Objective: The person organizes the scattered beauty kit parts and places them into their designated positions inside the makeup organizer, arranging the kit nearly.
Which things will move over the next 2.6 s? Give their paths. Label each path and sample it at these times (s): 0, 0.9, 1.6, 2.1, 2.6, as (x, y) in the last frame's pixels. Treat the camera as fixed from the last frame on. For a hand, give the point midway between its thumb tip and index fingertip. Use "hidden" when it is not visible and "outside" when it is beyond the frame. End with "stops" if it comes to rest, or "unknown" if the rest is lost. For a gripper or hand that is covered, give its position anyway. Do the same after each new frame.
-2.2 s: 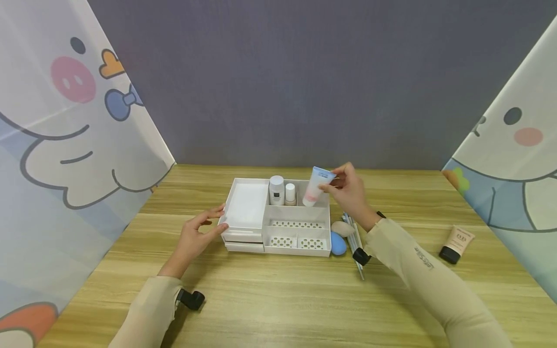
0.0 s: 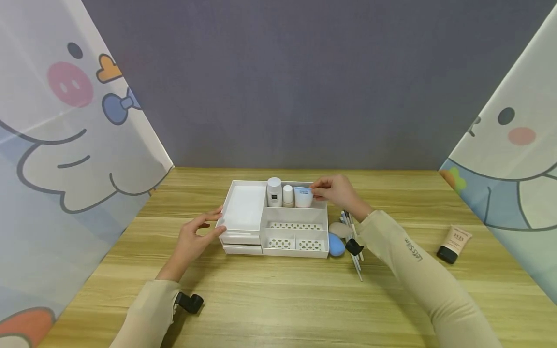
right hand: (311, 191) (326, 185) (357, 183) (383, 187) (416, 193)

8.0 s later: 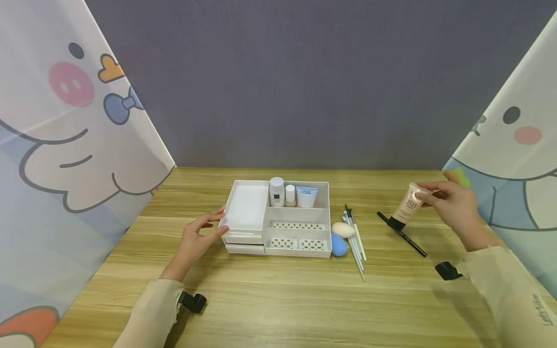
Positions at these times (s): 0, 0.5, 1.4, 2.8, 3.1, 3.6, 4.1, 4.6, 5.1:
beige BB cream tube with black cap: (407, 207) (392, 205) (372, 200) (336, 186) (329, 188) (325, 191) (323, 194) (321, 197) (321, 200)
right hand: (424, 189) (407, 186) (385, 182) (350, 172) (342, 176) (335, 180) (328, 183) (326, 186) (324, 192)

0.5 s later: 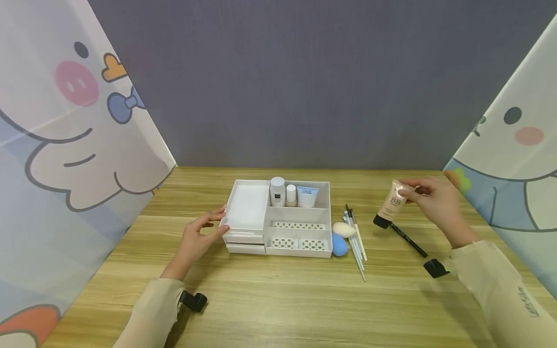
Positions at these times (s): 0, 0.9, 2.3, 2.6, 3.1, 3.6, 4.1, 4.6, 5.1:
beige BB cream tube with black cap: (393, 205) (373, 200) (337, 186) (330, 188) (326, 191) (324, 194) (322, 197) stops
right hand: (407, 186) (386, 182) (351, 172) (343, 176) (335, 180) (329, 183) (327, 186) (325, 191) (325, 192)

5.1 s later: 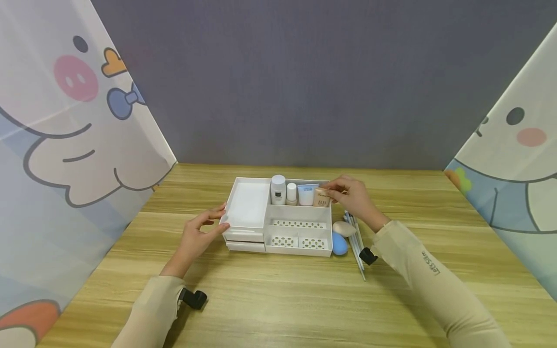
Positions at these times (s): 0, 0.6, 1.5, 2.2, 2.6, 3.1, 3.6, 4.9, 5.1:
black makeup pencil: (401, 231) (401, 231) (401, 231) (401, 231) (401, 231) (402, 233) (402, 232) (392, 217) (389, 214)
right hand: (326, 191) (343, 192) (374, 208) (403, 225) (412, 238) (421, 250) (423, 251) (419, 232) (415, 231)

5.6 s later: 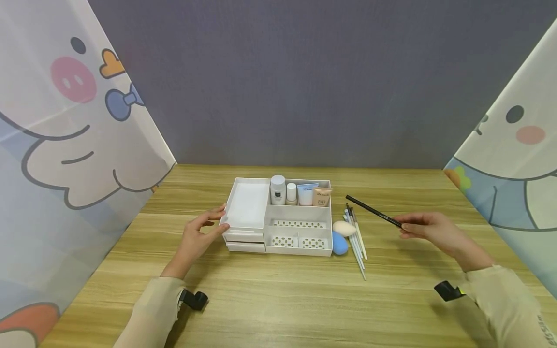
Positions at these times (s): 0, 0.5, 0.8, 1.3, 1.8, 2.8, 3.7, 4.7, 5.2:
black makeup pencil: (376, 213) (358, 217) (342, 218) (317, 218) (303, 217) (297, 219) (292, 223) stops
right hand: (403, 227) (387, 227) (370, 228) (345, 226) (327, 220) (315, 220) (316, 218) (344, 211) (360, 218)

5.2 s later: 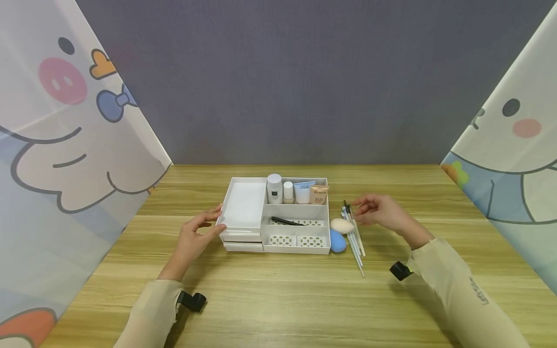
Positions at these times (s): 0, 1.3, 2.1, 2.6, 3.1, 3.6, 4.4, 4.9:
cream makeup sponge: (341, 225) (339, 223) (340, 217) (345, 207) (345, 209) (337, 213) (310, 221) (296, 225)
right hand: (358, 215) (341, 229) (343, 221) (349, 208) (348, 211) (342, 216) (317, 227) (301, 234)

